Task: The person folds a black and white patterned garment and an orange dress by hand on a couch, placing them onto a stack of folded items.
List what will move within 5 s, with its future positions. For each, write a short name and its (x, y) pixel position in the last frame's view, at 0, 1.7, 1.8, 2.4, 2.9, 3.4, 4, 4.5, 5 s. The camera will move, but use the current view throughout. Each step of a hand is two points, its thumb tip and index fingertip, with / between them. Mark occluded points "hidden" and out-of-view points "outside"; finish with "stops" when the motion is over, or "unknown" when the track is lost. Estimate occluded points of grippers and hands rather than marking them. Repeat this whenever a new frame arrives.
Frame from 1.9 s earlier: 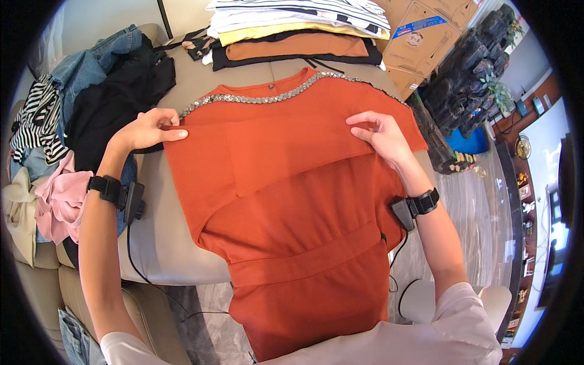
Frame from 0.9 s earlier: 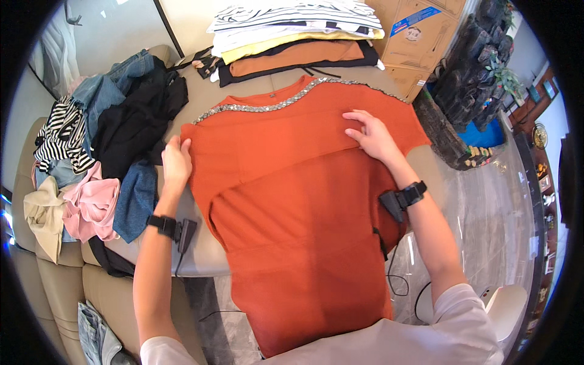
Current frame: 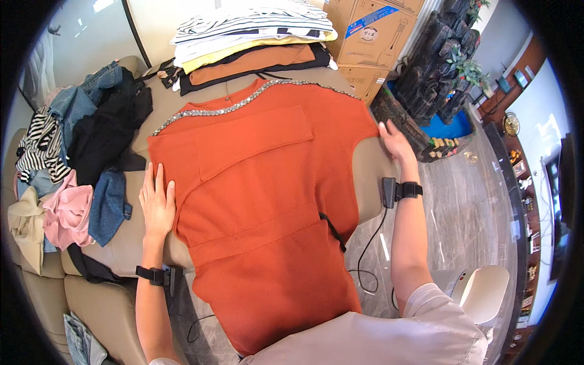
orange dress with beaded neckline: (265, 203) (249, 202) (249, 202) (251, 201) (248, 204) (249, 206) (253, 218) (250, 223) (256, 217)
left hand: (170, 185)/(159, 166) (170, 162)/(166, 151) (170, 161)/(166, 151) (162, 149)/(161, 149) (187, 199)/(170, 172) (164, 177)/(166, 152) (170, 228)/(162, 210) (202, 294)/(204, 291) (224, 319)/(224, 324)
right hand: (378, 124)/(387, 119) (314, 153)/(301, 139) (315, 154)/(303, 138) (288, 91)/(293, 92) (304, 147)/(292, 118) (304, 155)/(291, 135) (326, 152)/(328, 134) (342, 239)/(341, 236) (335, 235)/(333, 230)

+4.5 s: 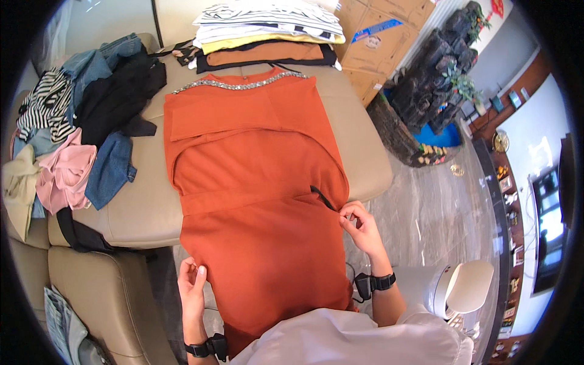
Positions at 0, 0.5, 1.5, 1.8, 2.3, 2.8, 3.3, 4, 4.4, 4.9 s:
orange dress with beaded neckline: (257, 196) (259, 195) (243, 195) (241, 199) (260, 205) (262, 207) (258, 215) (255, 204) (256, 200) (260, 199)
left hand: (200, 266)/(201, 263) (214, 300)/(213, 306) (238, 326)/(240, 331) (234, 334)/(237, 338) (199, 296)/(204, 290) (199, 304)/(193, 307) (199, 307)/(193, 309) (218, 310)/(211, 297) (217, 314)/(215, 303) (196, 282)/(210, 275)
right hand: (341, 219)/(341, 216) (337, 212)/(335, 207) (326, 207)/(324, 199) (321, 212)/(324, 205) (323, 202)/(327, 198) (407, 185)/(404, 183) (451, 129)/(450, 126) (275, 108)/(277, 106) (276, 173)/(268, 158) (340, 221)/(330, 216)

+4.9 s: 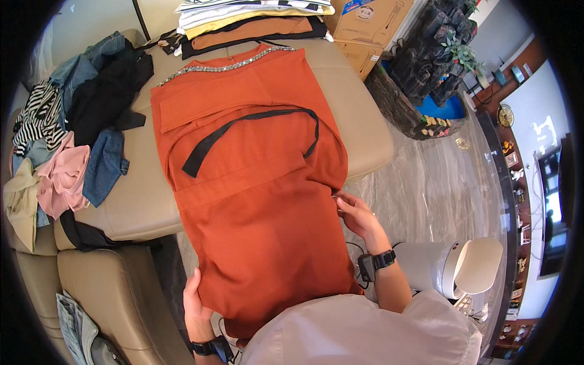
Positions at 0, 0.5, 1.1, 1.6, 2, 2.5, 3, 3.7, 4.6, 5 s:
orange dress with beaded neckline: (255, 178) (263, 188) (262, 197) (247, 192) (241, 140) (241, 135) (243, 130) (241, 122) (236, 95) (235, 87)
left hand: (195, 268)/(210, 260) (192, 300)/(193, 276) (148, 304)/(153, 293) (115, 297)/(121, 276) (145, 94)/(154, 98) (143, 92)/(149, 96) (143, 87)/(147, 100) (137, 174)/(141, 170) (257, 137)/(259, 132) (248, 128)/(261, 105)
right hand: (340, 196)/(330, 192) (375, 205)/(364, 191) (403, 210)/(405, 203) (421, 205)/(413, 171) (323, 72)/(328, 76) (308, 48)/(312, 55) (314, 49)/(321, 54) (340, 123)/(345, 124) (304, 101)/(300, 97) (264, 135)/(266, 133)

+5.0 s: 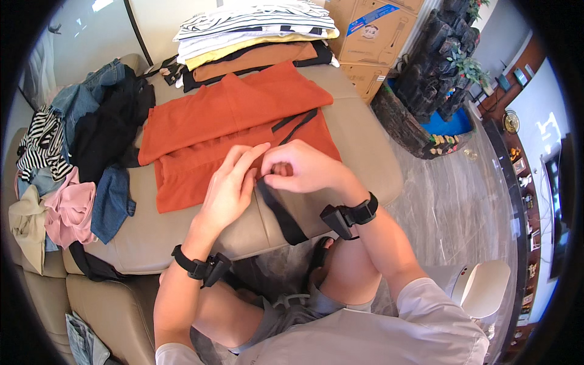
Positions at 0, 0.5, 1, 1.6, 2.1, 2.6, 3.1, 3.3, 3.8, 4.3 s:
orange dress with beaded neckline: (237, 130) (237, 131) (235, 133) (236, 136) (236, 137) (240, 134) (240, 138) (241, 136) (238, 144) (237, 147)
left hand: (253, 175)/(265, 151) (245, 202)/(256, 185) (208, 162)/(199, 172) (180, 152)/(179, 150) (171, 152)/(170, 149) (161, 143)/(158, 145) (145, 134)/(144, 141) (147, 134)/(148, 137) (130, 186)/(132, 185) (138, 189)/(137, 183)
right hand: (269, 182)/(271, 179) (249, 223)/(253, 213) (290, 158)/(287, 146) (297, 124)/(297, 119) (309, 117)/(312, 114) (331, 111)/(322, 109) (314, 85)/(320, 78) (316, 87)/(321, 81) (354, 122)/(348, 107) (346, 134)/(344, 122)

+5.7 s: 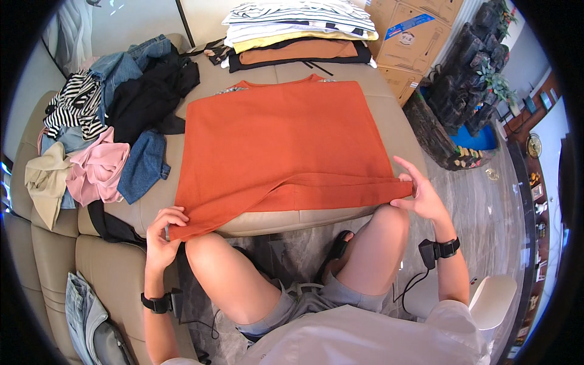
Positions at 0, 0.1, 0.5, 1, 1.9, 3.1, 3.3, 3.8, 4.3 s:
orange dress with beaded neckline: (283, 148) (282, 148) (283, 151) (282, 160) (283, 134) (285, 126) (282, 122) (294, 150) (294, 150)
left hand: (182, 235)/(183, 226) (183, 235)/(180, 225) (173, 232)/(173, 225) (159, 236)/(157, 232) (180, 133)/(185, 140) (214, 173)/(220, 140) (213, 153)/(221, 127) (221, 188)/(227, 161) (227, 155)/(220, 127)
right hand: (394, 207)/(393, 162) (394, 205)/(390, 174) (402, 199)/(408, 191) (420, 195)/(429, 190) (376, 103)/(374, 100) (351, 155)/(341, 126) (345, 140)/(336, 117) (362, 169)/(354, 146) (362, 132)/(354, 114)

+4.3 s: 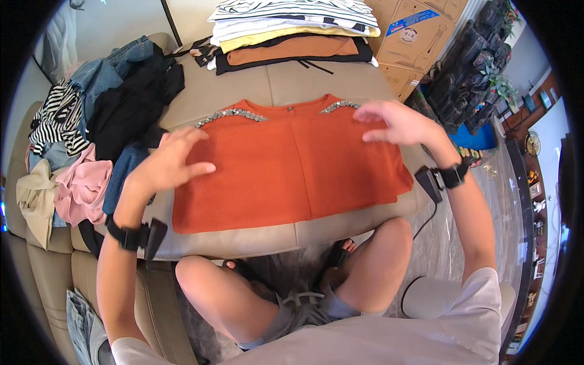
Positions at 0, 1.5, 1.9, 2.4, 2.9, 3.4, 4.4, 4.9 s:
orange dress with beaded neckline: (290, 164) (287, 170) (287, 172) (289, 159) (288, 155) (284, 152) (286, 157) (291, 160)
left hand: (215, 173)/(207, 139) (201, 227)/(206, 201) (150, 208)/(164, 183) (195, 127)/(193, 129) (178, 137)/(174, 129) (174, 179)/(168, 172) (164, 198)/(169, 203) (177, 201)/(178, 204)
right hand: (365, 143)/(357, 122) (400, 188)/(390, 171) (427, 146)/(426, 136) (369, 108)/(366, 107) (379, 127)/(382, 104) (391, 154)/(391, 136) (411, 171)/(409, 163) (407, 179)/(404, 170)

